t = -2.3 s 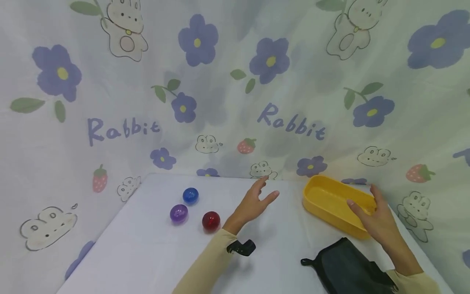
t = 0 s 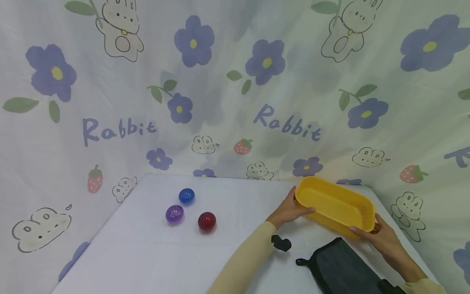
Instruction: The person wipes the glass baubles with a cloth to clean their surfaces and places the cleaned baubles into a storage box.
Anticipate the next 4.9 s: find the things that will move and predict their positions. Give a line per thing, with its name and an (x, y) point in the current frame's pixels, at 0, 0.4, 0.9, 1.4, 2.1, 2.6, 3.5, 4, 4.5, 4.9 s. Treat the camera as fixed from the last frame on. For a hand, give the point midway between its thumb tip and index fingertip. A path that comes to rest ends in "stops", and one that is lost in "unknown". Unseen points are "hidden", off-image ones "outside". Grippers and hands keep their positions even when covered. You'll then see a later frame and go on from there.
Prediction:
yellow plastic storage box: (335, 207) (331, 206) (323, 205) (311, 203) (293, 202) (284, 201) (268, 201) (265, 203) stops
left hand: (299, 198) (298, 199) (292, 201) (280, 200) (263, 201) (253, 201) (236, 204) (232, 206) stops
right hand: (353, 219) (349, 219) (340, 218) (326, 215) (308, 213) (298, 210) (284, 207) (282, 207) (280, 208) (292, 205)

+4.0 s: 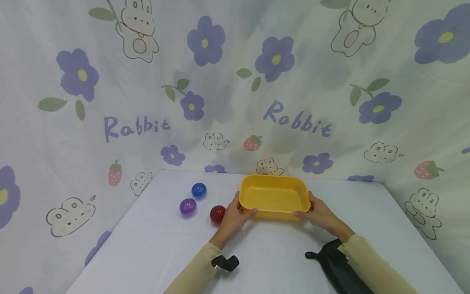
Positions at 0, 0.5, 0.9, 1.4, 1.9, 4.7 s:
left hand: (242, 200) (240, 201) (240, 201) (240, 201) (240, 200) (214, 215)
right hand: (291, 202) (289, 203) (301, 200) (337, 212) (358, 241) unknown

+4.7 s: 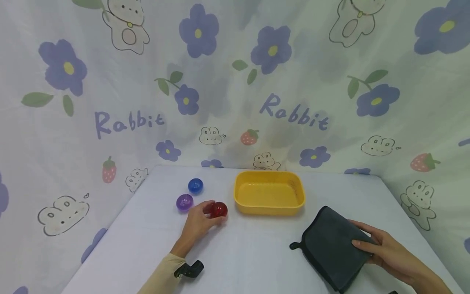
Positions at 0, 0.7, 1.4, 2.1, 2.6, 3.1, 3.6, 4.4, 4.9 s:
dark gray cloth: hidden (318, 219) (293, 204) (283, 194) (279, 195) (277, 195) (278, 197) (279, 200) (285, 206)
red glass bauble: (219, 211) (234, 201) (262, 194) (268, 191) (266, 190) (265, 190) (264, 192) (269, 198) (275, 200)
left hand: (211, 211) (226, 201) (255, 194) (263, 190) (262, 190) (261, 189) (262, 193) (268, 199) (270, 200)

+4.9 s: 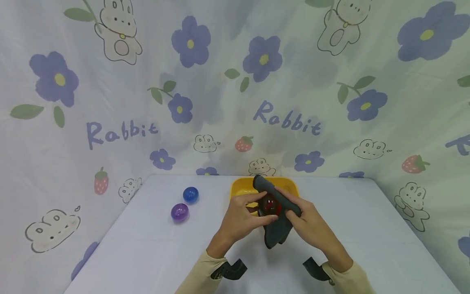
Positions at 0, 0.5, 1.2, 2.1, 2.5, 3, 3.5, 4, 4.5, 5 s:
dark gray cloth: (280, 212) (277, 213) (275, 212) (275, 202) (277, 205) (278, 210) (272, 213) (277, 211) (276, 205) (278, 206)
red glass bauble: (270, 206) (268, 200) (265, 195) (265, 200) (269, 204) (269, 204) (264, 195) (263, 196) (265, 205) (269, 208)
left hand: (265, 205) (263, 200) (259, 193) (261, 202) (266, 204) (264, 204) (258, 195) (257, 197) (262, 206) (268, 208)

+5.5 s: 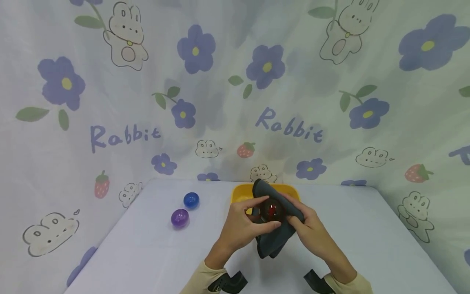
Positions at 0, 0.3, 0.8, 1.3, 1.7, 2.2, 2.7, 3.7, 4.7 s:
dark gray cloth: (281, 219) (278, 223) (278, 222) (281, 217) (280, 212) (280, 209) (284, 215) (274, 222) (278, 211)
red glass bauble: (272, 210) (270, 207) (267, 202) (264, 202) (265, 205) (271, 212) (273, 213) (263, 201) (266, 209)
left hand: (267, 211) (265, 207) (262, 202) (261, 202) (262, 205) (270, 215) (271, 212) (259, 199) (264, 210)

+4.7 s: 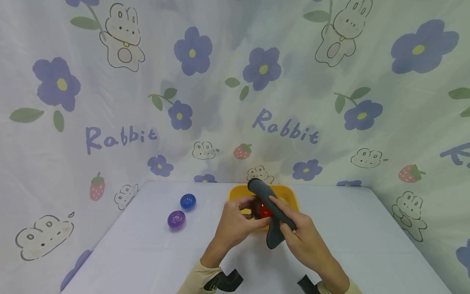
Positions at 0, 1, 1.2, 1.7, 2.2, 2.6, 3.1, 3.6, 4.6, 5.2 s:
dark gray cloth: (275, 212) (277, 221) (277, 220) (276, 218) (277, 214) (278, 210) (282, 214) (280, 221) (277, 219) (279, 213)

